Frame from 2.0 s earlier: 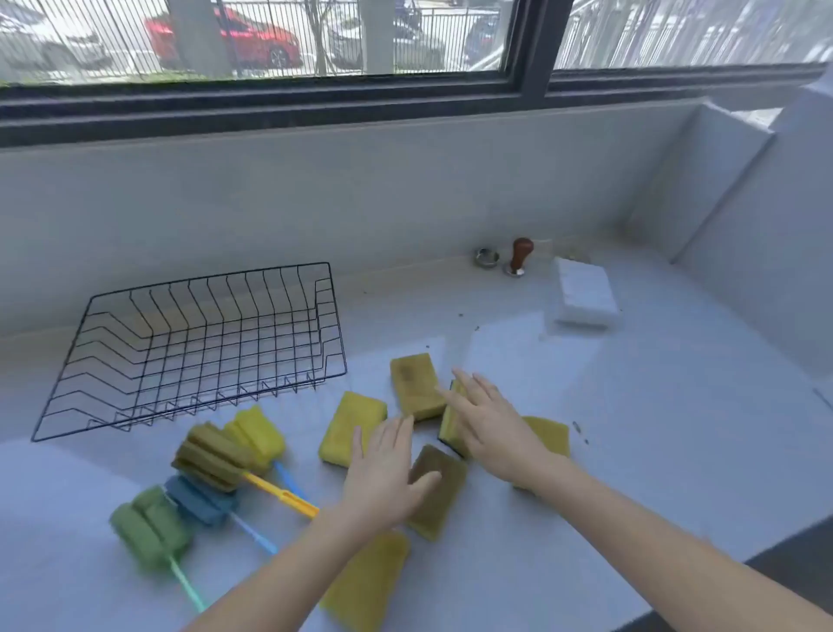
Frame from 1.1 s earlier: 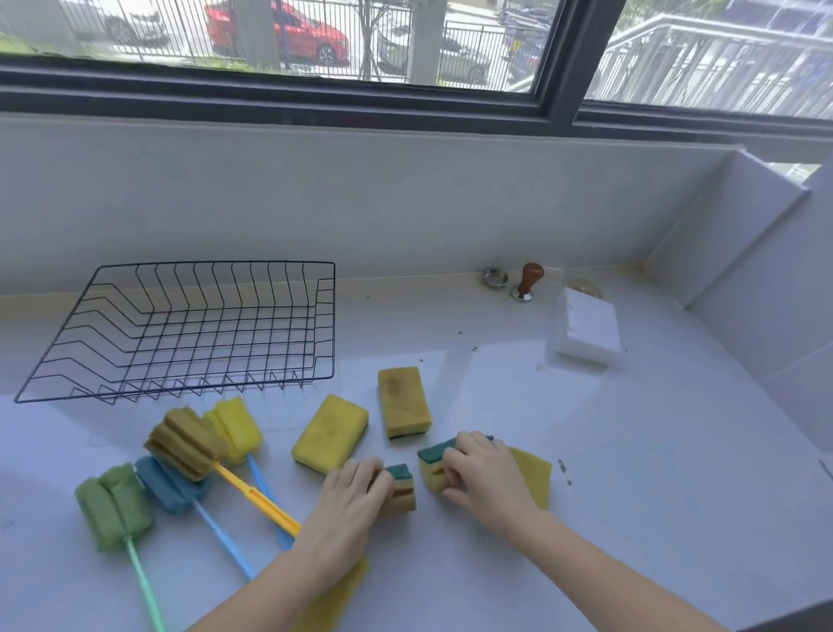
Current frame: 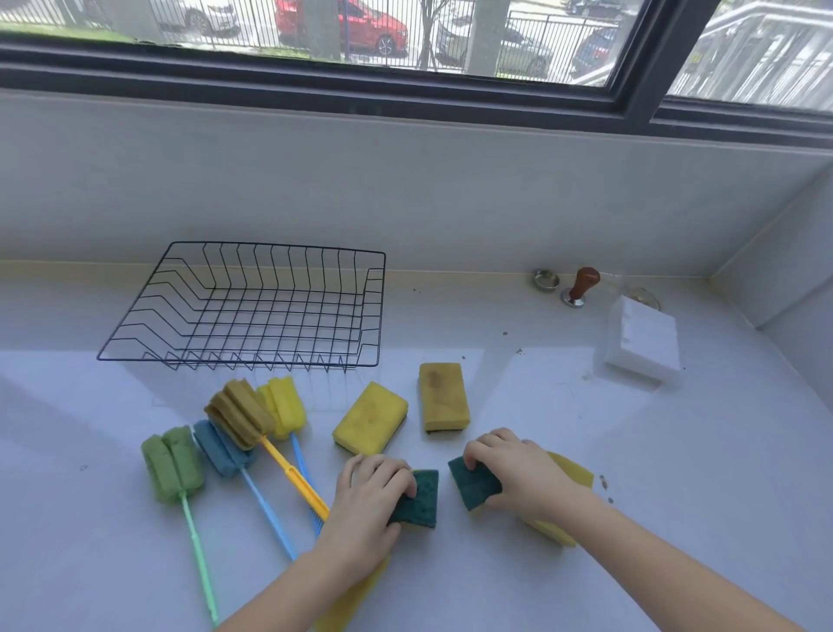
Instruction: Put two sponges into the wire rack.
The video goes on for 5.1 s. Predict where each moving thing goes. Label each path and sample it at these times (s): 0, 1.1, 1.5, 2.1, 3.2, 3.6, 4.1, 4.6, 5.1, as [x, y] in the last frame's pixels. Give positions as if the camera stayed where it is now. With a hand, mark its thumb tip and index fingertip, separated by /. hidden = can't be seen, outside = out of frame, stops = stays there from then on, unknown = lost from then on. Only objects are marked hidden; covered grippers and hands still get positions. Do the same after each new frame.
brownish-yellow sponge with green scouring pad: [411, 499] [228, 303] [223, 279] [229, 280] [220, 282] stops
yellow sponge with green scouring pad: [476, 483] [285, 306] [266, 283] [269, 281] [276, 281] stops
yellow sponge with green scouring pad: [349, 601] [349, 601] [349, 601] [349, 601] [349, 601] [349, 601] [338, 570] [365, 579] [407, 553]
yellow sponge with green scouring pad: [564, 495] [564, 495] [564, 495] [564, 495] [564, 495] [564, 495] [558, 493] [496, 507] [483, 514]
left hand: [385, 519]/[408, 492] [213, 328]/[229, 304] [206, 292]/[224, 276] [216, 298]/[230, 278] [252, 374]/[249, 330] [367, 524]/[386, 478] [384, 618]/[390, 558] [367, 587]/[384, 565] [382, 560]/[384, 500]
right hand: [485, 498]/[472, 465] [275, 328]/[276, 295] [264, 299]/[258, 271] [265, 292]/[261, 271] [285, 342]/[277, 315] [401, 482]/[397, 451] [544, 489]/[569, 472] [474, 508]/[489, 458] [478, 544]/[490, 480]

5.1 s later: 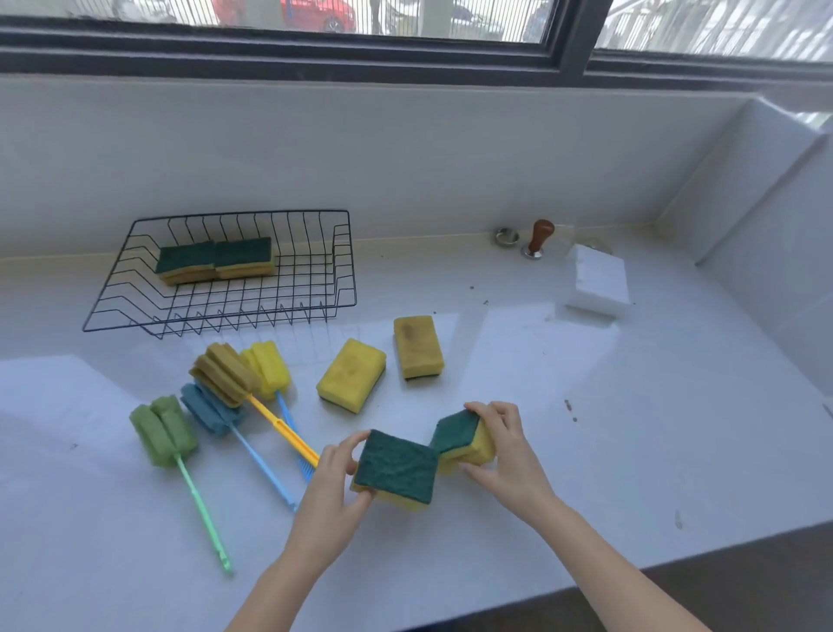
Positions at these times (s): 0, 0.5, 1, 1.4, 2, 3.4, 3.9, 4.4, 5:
yellow sponge with green scouring pad: [396, 469] [402, 492] [372, 454] [206, 363] [202, 246] [302, 231] stops
yellow sponge with green scouring pad: [463, 439] [491, 468] [487, 471] [364, 329] [290, 243] [306, 262] stops
stained yellow sponge with green pad: [418, 347] [418, 347] [418, 347] [418, 347] [418, 347] [418, 347] [418, 347] [414, 345] [427, 383]
left hand: [374, 484]/[371, 432] [377, 501]/[405, 440] [361, 475]/[371, 437] [194, 392]/[201, 355] [200, 268]/[197, 236] [301, 254]/[294, 214] [287, 315]/[281, 266] [339, 393]/[340, 346] [367, 412]/[342, 387]
right hand: [460, 463]/[465, 405] [496, 489]/[486, 448] [502, 488]/[479, 457] [381, 348]/[361, 322] [307, 250]/[291, 235] [319, 256]/[311, 226] [338, 271]/[337, 240] [401, 368]/[412, 326] [432, 413]/[427, 380]

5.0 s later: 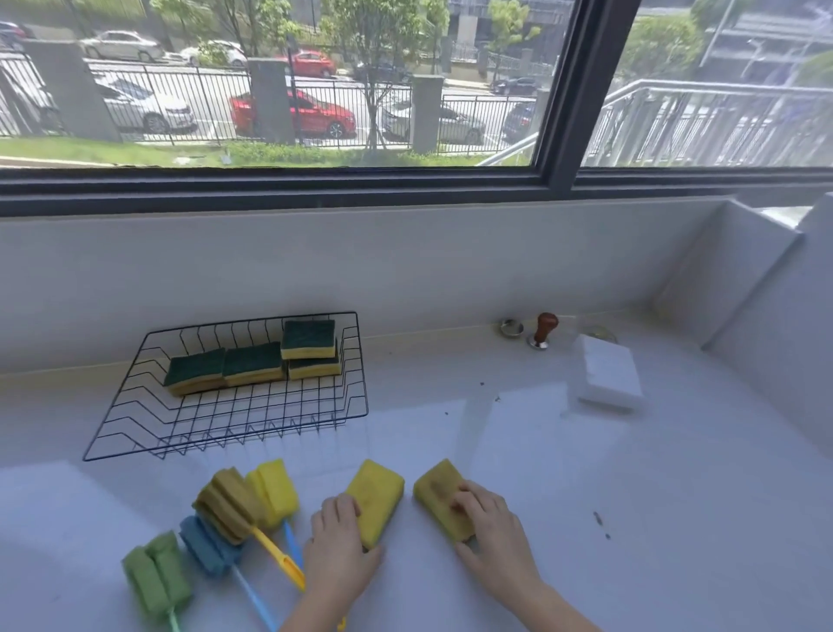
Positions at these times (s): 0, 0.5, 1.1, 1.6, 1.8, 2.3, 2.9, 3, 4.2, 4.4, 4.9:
bright yellow sponge with dark green pad: [371, 502] [414, 541] [397, 489] [398, 491] [405, 511] [341, 516] [187, 419] [181, 392] [203, 360] stops
stained yellow sponge with green pad: [446, 500] [486, 532] [479, 528] [476, 533] [478, 539] [420, 512] [283, 404] [281, 380] [269, 358] stops
left hand: [386, 545]/[358, 516] [400, 559]/[391, 549] [392, 523]/[396, 489] [395, 516]/[397, 491] [393, 538]/[400, 511] [313, 543]/[327, 524] [150, 442]/[152, 420] [149, 412]/[150, 391] [179, 373]/[188, 355] [227, 367]/[233, 344] [229, 371]/[236, 348]
right hand: [456, 543]/[448, 503] [522, 527]/[507, 524] [482, 555]/[478, 515] [483, 549]/[470, 518] [483, 564]/[471, 527] [437, 531]/[406, 505] [281, 413]/[247, 394] [276, 388]/[250, 369] [254, 357]/[254, 332] [254, 358]/[254, 329] [318, 357]/[294, 345]

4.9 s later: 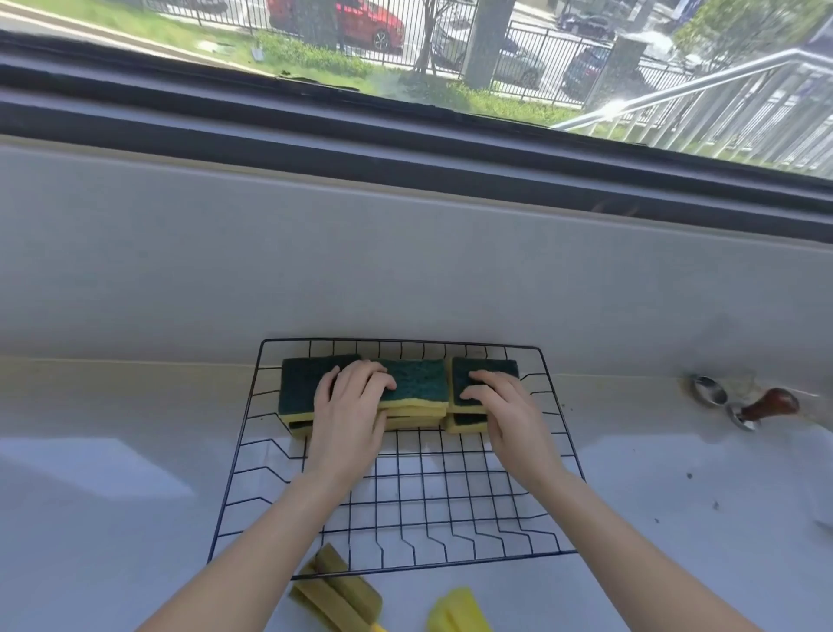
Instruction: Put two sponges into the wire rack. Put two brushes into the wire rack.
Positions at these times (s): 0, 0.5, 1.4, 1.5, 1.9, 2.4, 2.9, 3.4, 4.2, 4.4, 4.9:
yellow sponge with green scouring pad: [483, 383] [482, 386] [485, 384] [484, 384] [486, 387] [496, 398] stops
olive-brown sponge brush with orange handle: [351, 606] [351, 606] [351, 606] [351, 606] [351, 606] [351, 606] [351, 606] [364, 578] [373, 620] [391, 594] [390, 504]
yellow sponge brush with blue handle: [459, 614] [459, 614] [459, 614] [459, 614] [459, 614] [459, 614] [459, 614] [459, 614] outside [484, 611] [433, 435]
left hand: [374, 418]/[389, 389] [415, 414]/[416, 383] [448, 457]/[451, 434] [444, 456]/[447, 432] [441, 463]/[442, 428] outside outside outside/[402, 627] outside outside [426, 545]/[444, 535]
right hand: [499, 416]/[467, 393] [483, 421]/[485, 376] [475, 426]/[495, 382] [474, 425]/[496, 383] [482, 426]/[496, 379] [536, 612]/[526, 606] outside [562, 580]/[546, 557] outside outside [507, 496]/[490, 500]

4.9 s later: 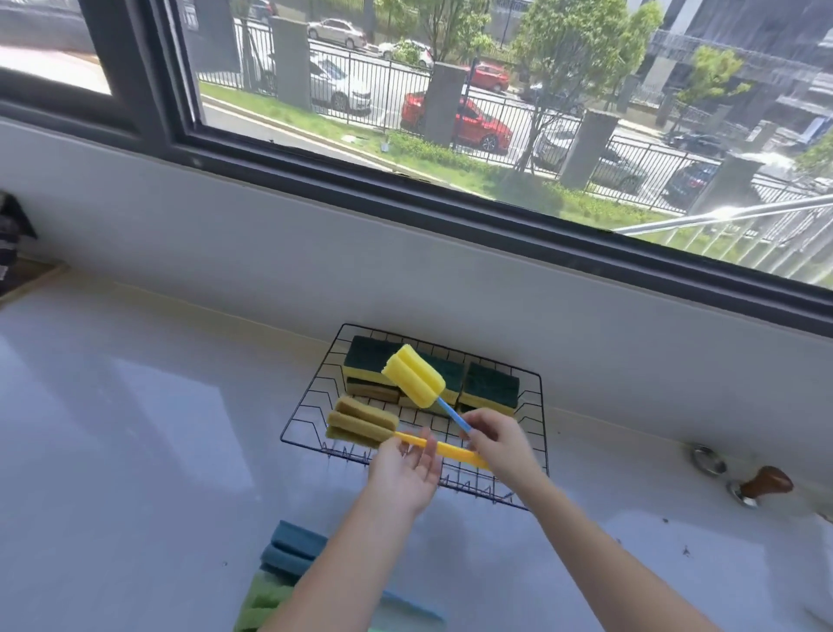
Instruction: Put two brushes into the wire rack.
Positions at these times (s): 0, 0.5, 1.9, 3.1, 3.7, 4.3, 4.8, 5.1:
olive-brown sponge brush with orange handle: [396, 434] [373, 444] [378, 443] [373, 460] stops
yellow sponge brush with blue handle: [433, 395] [394, 417] [382, 412] [384, 420] stops
blue sponge brush with light blue handle: [312, 560] [312, 560] [312, 560] [312, 560] [345, 584] [355, 585] [415, 422] [411, 389]
green sponge brush with mint handle: [268, 603] [268, 603] [268, 603] [268, 603] [319, 628] [336, 631] [377, 468] [388, 420]
left hand: [409, 438]/[420, 430] [396, 413]/[405, 432] [369, 431]/[372, 406] [393, 603]/[402, 612] outside outside [408, 490]/[418, 485] [417, 429]/[423, 420]
right hand: [470, 433]/[456, 425] [427, 426]/[417, 426] [400, 447]/[397, 445] [394, 543]/[377, 525] outside/[376, 620] outside [440, 468]/[426, 461] [439, 412]/[431, 406]

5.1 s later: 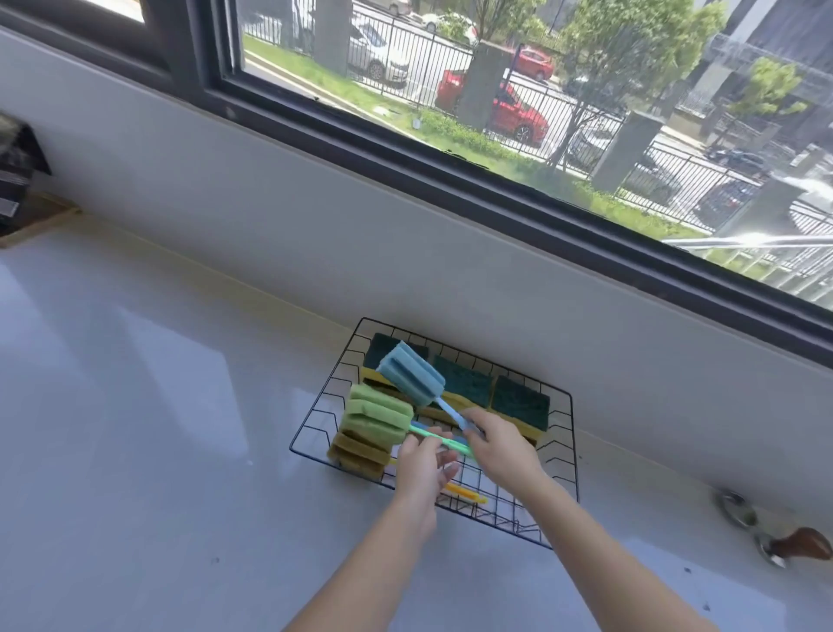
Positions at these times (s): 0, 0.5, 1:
blue sponge brush with light blue handle: [435, 395] [412, 412] [412, 411]
left hand: [439, 441]/[447, 433] [436, 422]/[437, 424] [425, 418]/[420, 428]
right hand: [464, 425]/[454, 416] [438, 434]/[433, 443] [437, 432]/[432, 407]

